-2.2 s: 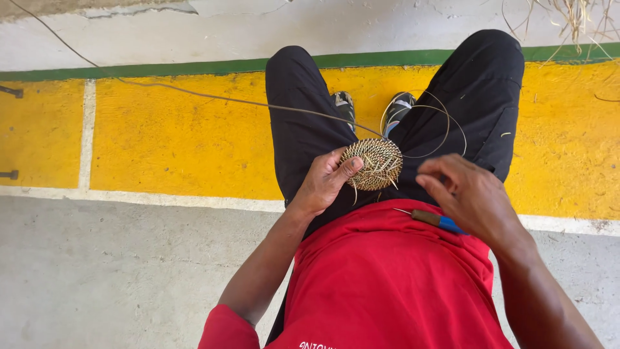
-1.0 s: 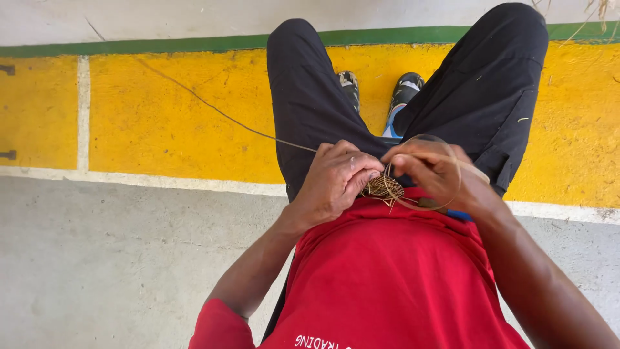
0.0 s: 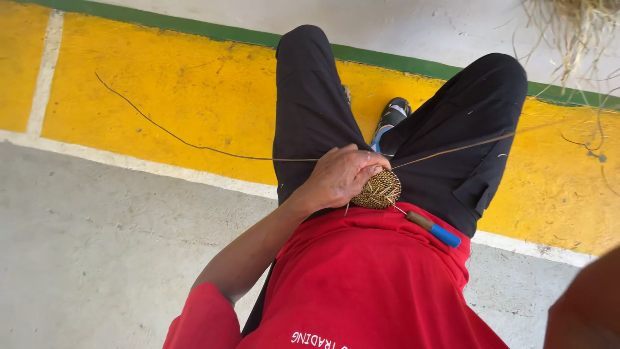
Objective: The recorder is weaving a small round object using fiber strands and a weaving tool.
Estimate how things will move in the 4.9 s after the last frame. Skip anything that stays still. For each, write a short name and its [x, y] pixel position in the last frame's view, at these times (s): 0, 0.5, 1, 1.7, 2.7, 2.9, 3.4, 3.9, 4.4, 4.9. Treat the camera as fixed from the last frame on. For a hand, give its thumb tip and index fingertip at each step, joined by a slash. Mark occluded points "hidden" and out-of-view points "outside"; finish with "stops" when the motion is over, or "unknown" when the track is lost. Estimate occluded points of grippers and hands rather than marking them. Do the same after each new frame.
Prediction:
pale flat fiber strand: [460, 109] [471, 71] [453, 124] [405, 242] [382, 129] [406, 112] [375, 100] [420, 74] [472, 107] [483, 98]
left hand: [379, 168]/[387, 167] [378, 169]/[389, 164] [378, 170]/[390, 162] [374, 171]/[385, 164] [379, 170]/[391, 166] [377, 169]/[390, 165] [381, 171]/[391, 167] [386, 175]/[398, 174] [381, 164]/[388, 163] [381, 165]/[390, 160]

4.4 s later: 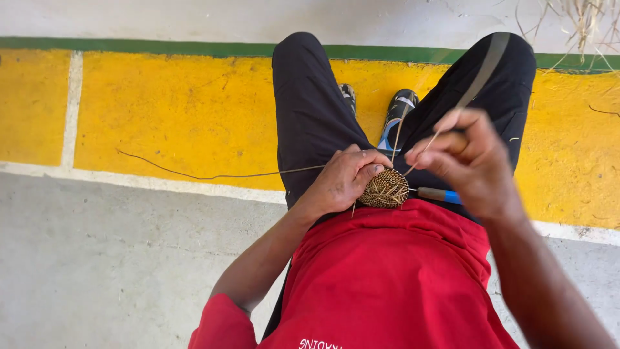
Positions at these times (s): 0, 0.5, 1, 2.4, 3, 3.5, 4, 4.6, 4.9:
pale flat fiber strand: [465, 102] [478, 91] [489, 97] [411, 106] [360, 121] [482, 99] [413, 106] [488, 74] [490, 65]
left hand: [382, 167]/[389, 165] [382, 168]/[391, 162] [382, 170]/[390, 163] [379, 172]/[387, 168] [382, 172]/[389, 171] [383, 166]/[389, 162] [380, 164]/[389, 154] stops
right hand: [432, 150]/[443, 127] [417, 169]/[416, 165] [406, 174]/[408, 167] [420, 82]/[416, 90] [372, 106]/[393, 115] [527, 25]/[500, 30] [416, 170]/[414, 160] [416, 163]/[418, 153] [414, 163]/[416, 152]

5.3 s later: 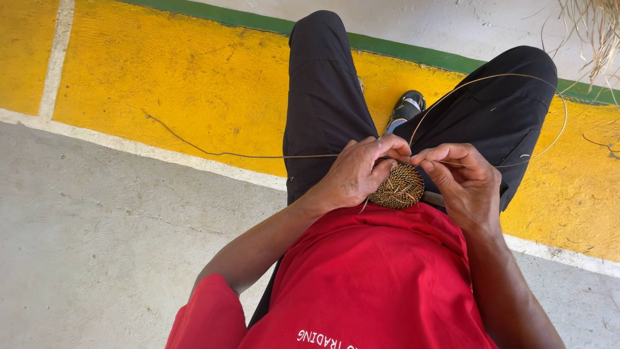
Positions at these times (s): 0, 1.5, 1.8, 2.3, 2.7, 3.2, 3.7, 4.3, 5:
small round woven fiber piece: [396, 185] [387, 189] [378, 201] [386, 198] [384, 190] [380, 190] [391, 187] [390, 190] [391, 185]
pale flat fiber strand: [523, 76] [442, 157] [417, 180] [430, 158] [442, 140] [436, 140] [445, 130] [456, 146] [427, 138]
left hand: [393, 166]/[406, 152] [392, 175]/[413, 153] [354, 210]/[366, 201] [376, 194]/[378, 186] [388, 178]/[396, 177] [384, 182]/[381, 180] [393, 169]/[399, 168] [389, 175]/[404, 168] [392, 172]/[406, 172]
right hand: [426, 165]/[429, 154] [398, 192]/[399, 179] [398, 218]/[398, 204] [402, 207]/[404, 195] [401, 197]/[402, 187] [399, 198]/[400, 189] [410, 160]/[405, 166] [413, 173]/[420, 177] [433, 138]/[426, 134]

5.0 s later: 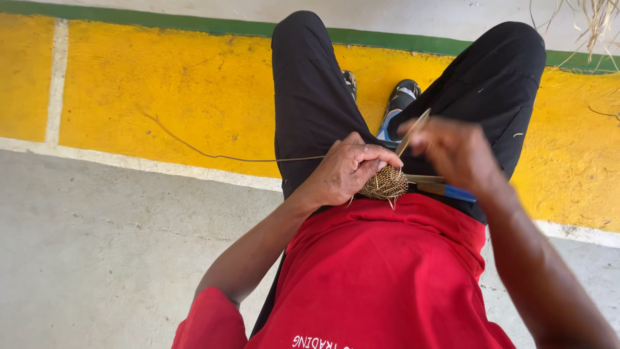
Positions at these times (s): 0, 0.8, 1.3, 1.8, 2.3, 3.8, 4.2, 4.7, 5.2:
pale flat fiber strand: [415, 131] [479, 97] [441, 81] [459, 116] [480, 131] [440, 171] [375, 94] [457, 50] [431, 62]
left hand: [384, 168]/[398, 167] [385, 165]/[392, 164] [382, 162]/[391, 158] [382, 162]/[391, 157] [381, 164]/[390, 157] [381, 162]/[388, 159] [384, 165]/[391, 162] [380, 154]/[386, 149] [383, 161]/[392, 158]
right hand: [420, 130]/[413, 127] [503, 13]/[499, 15] [409, 166]/[418, 139] [398, 175]/[396, 167] [392, 173]/[394, 165] [398, 141]/[391, 135] [395, 82]/[413, 100] outside [502, 122]/[509, 113]

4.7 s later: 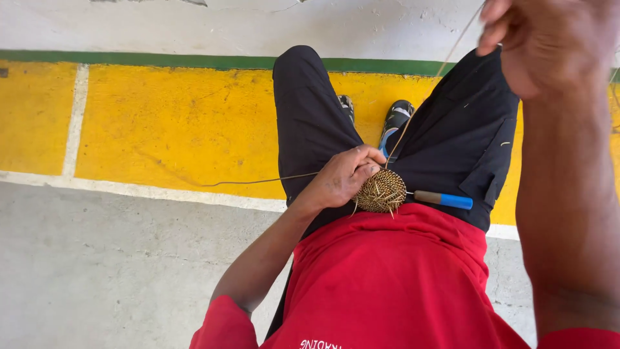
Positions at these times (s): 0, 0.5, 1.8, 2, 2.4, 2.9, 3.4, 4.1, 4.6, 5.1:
small round woven fiber piece: [380, 191] [383, 196] [383, 199] [384, 197] [382, 196] [385, 199] [386, 199] [392, 200] [389, 196] [387, 198]
pale flat fiber strand: [441, 70] [418, 81] [446, 262] [447, 275] [415, 280] [408, 139] [404, 173] [453, 87] [413, 95] [462, 107]
left hand: [376, 167]/[382, 162] [380, 173]/[388, 170] [380, 180]/[390, 175] [382, 182]/[392, 177] [381, 183]/[390, 176] [384, 181]/[392, 176] [383, 183]/[392, 178] [388, 175]/[395, 172] stops
right hand: [523, 3]/[508, 17] [487, 133]/[493, 124] [431, 198]/[417, 189] [395, 167]/[385, 152] [396, 165]/[388, 158] [396, 157]/[401, 157] [394, 166]/[393, 163] [491, 17]/[481, 23] [415, 184]/[411, 164] [406, 182]/[406, 175]

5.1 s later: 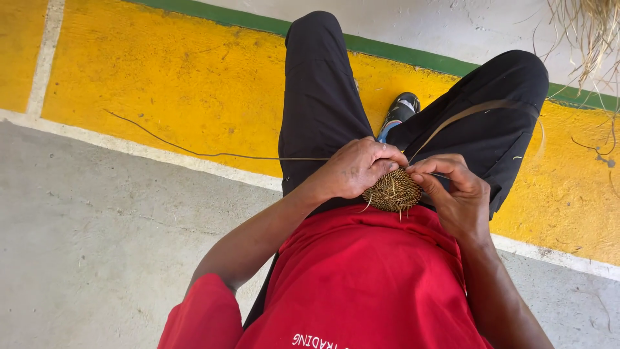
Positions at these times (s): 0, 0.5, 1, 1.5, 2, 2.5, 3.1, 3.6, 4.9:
pale flat fiber strand: [494, 105] [457, 227] [414, 148] [424, 139] [433, 185] [407, 130] [474, 60] [496, 100] [399, 245]
right hand: [417, 175]/[418, 168] [416, 180]/[413, 168] [438, 128]/[438, 120] [442, 116]/[449, 129] [414, 160]/[406, 147] [419, 84]/[431, 97] [589, 95]/[581, 77] [412, 178]/[416, 170] [465, 127]/[461, 122]

